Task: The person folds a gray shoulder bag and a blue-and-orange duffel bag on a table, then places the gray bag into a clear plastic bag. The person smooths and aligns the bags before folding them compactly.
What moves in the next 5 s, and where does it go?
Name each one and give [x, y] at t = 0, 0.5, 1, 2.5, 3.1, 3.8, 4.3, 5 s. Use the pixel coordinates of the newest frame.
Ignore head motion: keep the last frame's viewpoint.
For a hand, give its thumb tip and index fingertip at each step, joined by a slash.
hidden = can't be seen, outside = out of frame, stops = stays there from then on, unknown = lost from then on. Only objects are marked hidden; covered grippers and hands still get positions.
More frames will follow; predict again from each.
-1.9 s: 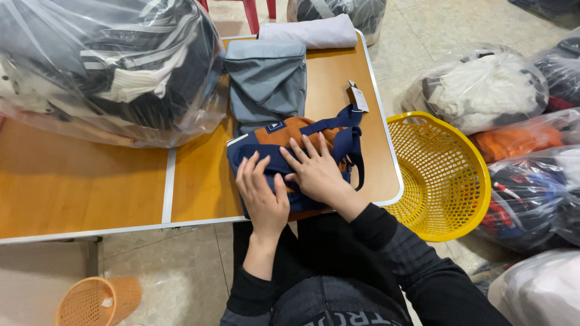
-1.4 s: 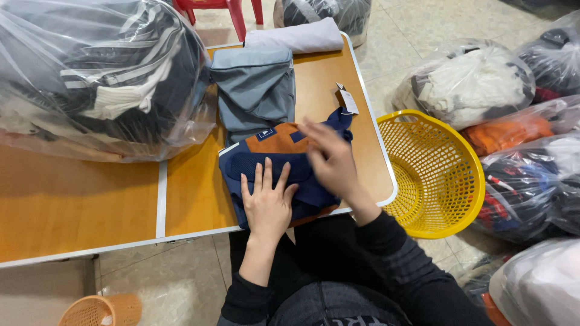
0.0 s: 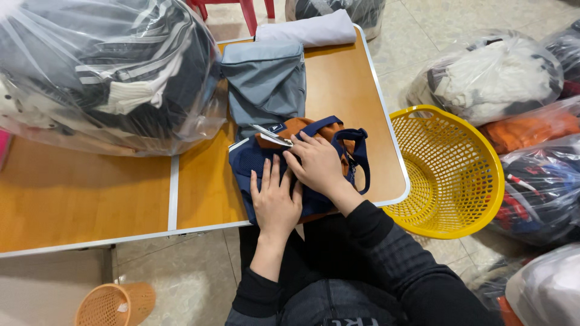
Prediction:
blue-and-orange duffel bag: [292, 169] [291, 172] [296, 168] [333, 172] [311, 158] [331, 176] [325, 188] [331, 194]
gray shoulder bag: [266, 86] [266, 86] [266, 86] [250, 98] [290, 91] [308, 134] [300, 135] [304, 149]
left hand: [300, 180]/[289, 161] [281, 184]/[268, 165] [296, 183]/[287, 168] [263, 110]/[263, 85] [272, 122]/[272, 78] [301, 164]/[318, 135] [299, 184]/[318, 161] [314, 149]/[290, 126]
right hand: [286, 154]/[292, 149] [291, 216]/[290, 143] [297, 223]/[297, 161] [362, 202]/[331, 163] [324, 167]/[304, 148] [336, 188]/[332, 177] [350, 129]/[352, 115] [298, 143]/[300, 112]

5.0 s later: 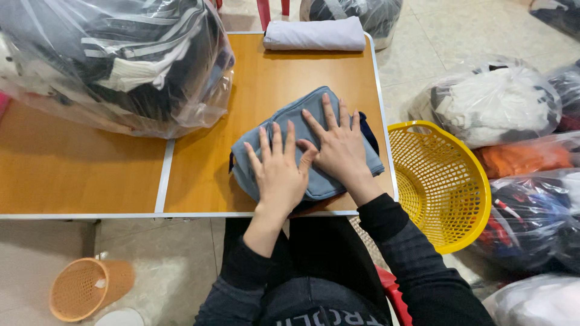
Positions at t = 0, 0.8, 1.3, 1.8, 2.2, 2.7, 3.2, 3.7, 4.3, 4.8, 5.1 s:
blue-and-orange duffel bag: [326, 198] [320, 200] [318, 200] [311, 203] [312, 202] [312, 203] [319, 202] [327, 197] [321, 191] [315, 194] [310, 197]
gray shoulder bag: [304, 149] [305, 154] [298, 153] [299, 154] [301, 152] [304, 150] [306, 148] [298, 144] [295, 143] [289, 141] [288, 144]
left hand: [314, 151]/[292, 124] [309, 153]/[292, 133] [261, 179]/[243, 149] [240, 162]/[241, 134] [301, 151]/[286, 127] [297, 155]/[287, 131] [321, 188]/[306, 144] [320, 203]/[304, 151] [316, 198]/[304, 146] [313, 193]/[295, 151] [317, 190]/[294, 149]
right hand: [299, 143]/[304, 111] [303, 140]/[306, 115] [289, 136]/[299, 105] [286, 141]/[299, 109] [292, 138]/[299, 109] [296, 137]/[301, 110] [302, 133]/[304, 115] [314, 128]/[373, 104] [309, 115]/[345, 86] [289, 119]/[294, 93] [287, 120]/[292, 94]

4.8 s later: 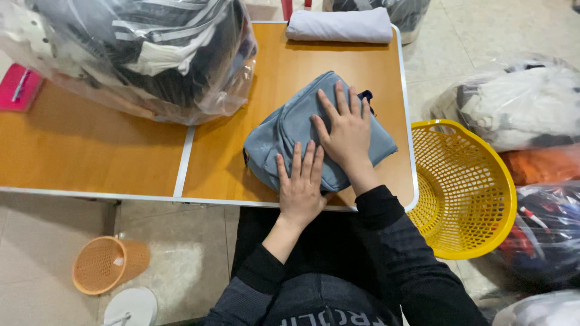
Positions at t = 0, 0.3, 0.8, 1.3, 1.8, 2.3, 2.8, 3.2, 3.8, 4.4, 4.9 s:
blue-and-orange duffel bag: [333, 192] [322, 199] [319, 200] [317, 198] [307, 209] [302, 210] [296, 212] [292, 214] [244, 222] stops
gray shoulder bag: [313, 138] [308, 143] [307, 144] [308, 144] [308, 151] [301, 149] [290, 144] [286, 156] [277, 147] stops
left hand: [332, 191]/[318, 147] [336, 188]/[317, 146] [314, 182]/[296, 151] [317, 180]/[302, 152] [317, 185]/[305, 159] [315, 195]/[308, 171] [315, 191]/[308, 169] [305, 190]/[287, 164] [224, 228]/[211, 209] [199, 283]/[187, 268] outside
right hand: [314, 116]/[321, 91] [311, 117]/[318, 92] [310, 115]/[318, 91] [310, 114]/[318, 90] [317, 120]/[325, 99] [319, 127]/[324, 103] [325, 124]/[326, 99] [307, 136]/[308, 120] [260, 155]/[268, 123] [185, 249]/[159, 235] outside

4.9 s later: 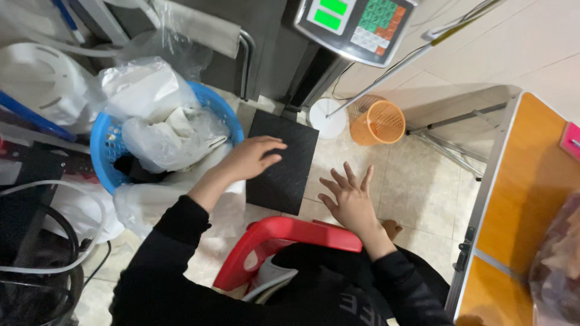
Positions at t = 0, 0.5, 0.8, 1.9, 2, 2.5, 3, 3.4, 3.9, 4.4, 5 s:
empty clear plastic bag: [172, 140] [170, 139] [172, 130] [179, 108] [185, 106] [186, 115] [328, 134] [392, 169] [469, 254] outside [429, 315]
left hand: [280, 159]/[285, 146] [197, 157]/[185, 135] [191, 128]/[186, 127] [179, 74]/[159, 51] [190, 87]/[169, 58] [244, 136]/[244, 137] [367, 197]/[372, 178] [366, 141]/[367, 117] [419, 181]/[424, 174] [374, 231]/[385, 239] [387, 228]/[398, 237]
right hand: [322, 198]/[323, 180] [311, 194]/[307, 176] [312, 195]/[309, 179] [320, 195]/[319, 177] [321, 193]/[319, 176] [317, 184]/[317, 168] [339, 168]/[352, 146] [396, 186]/[389, 180] [424, 284]/[436, 281] outside [431, 317]/outside

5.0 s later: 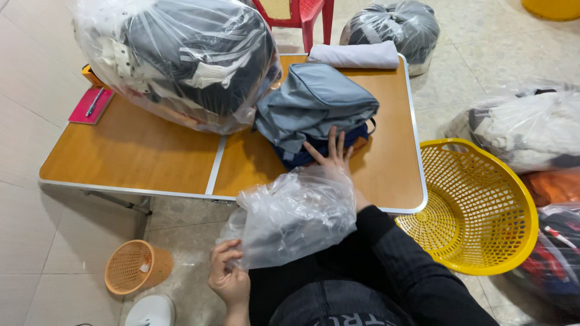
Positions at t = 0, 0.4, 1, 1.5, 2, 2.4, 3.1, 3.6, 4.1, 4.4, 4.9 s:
blue-and-orange duffel bag: [322, 145] [307, 128] [310, 134] stops
gray shoulder bag: [315, 102] [301, 84] [299, 112] stops
empty clear plastic bag: [292, 217] [295, 209] [306, 233] [303, 235] [299, 223] [307, 221] [301, 233] [306, 232] [314, 246] [308, 248] [316, 245]
left hand: [236, 262]/[239, 255] [254, 262]/[258, 253] [276, 270]/[279, 255] [293, 250]/[289, 246] [285, 241]/[281, 242] [246, 243]/[246, 246] [237, 237]/[243, 238] [279, 258]/[266, 229] [287, 224]/[286, 227] [282, 214]/[283, 225] [264, 217]/[266, 206]
right hand: [304, 172]/[306, 143] [312, 140]/[302, 118] [358, 196]/[356, 180] [357, 192]/[369, 169] [328, 229]/[328, 220] [376, 200]/[379, 195] [345, 228]/[343, 220] [351, 216]/[342, 225] [370, 200]/[359, 204] [335, 264]/[334, 228] [351, 216]/[348, 222]

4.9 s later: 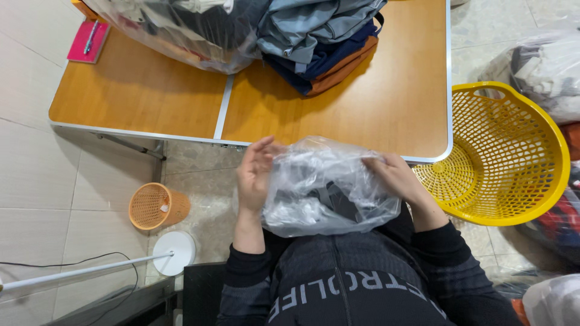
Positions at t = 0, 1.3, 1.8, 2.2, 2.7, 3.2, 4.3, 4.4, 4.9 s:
empty clear plastic bag: [326, 187] [325, 178] [321, 188] [319, 192] [314, 172] [327, 179] [326, 184] [326, 187] [331, 177]
left hand: [271, 156]/[273, 144] [225, 185]/[229, 182] [292, 166]/[285, 162] [291, 157]/[283, 167] [334, 195]/[330, 175] [316, 227]/[305, 225] [260, 156]/[248, 146] [270, 159]/[252, 142] [316, 226]/[316, 183]
right hand: [367, 159]/[363, 165] [402, 140]/[383, 138] [383, 145]/[363, 145] [377, 161]/[389, 128] [341, 141]/[345, 137] [374, 96]/[378, 90] [401, 182]/[377, 155] [401, 188]/[379, 158] [414, 184]/[401, 141]

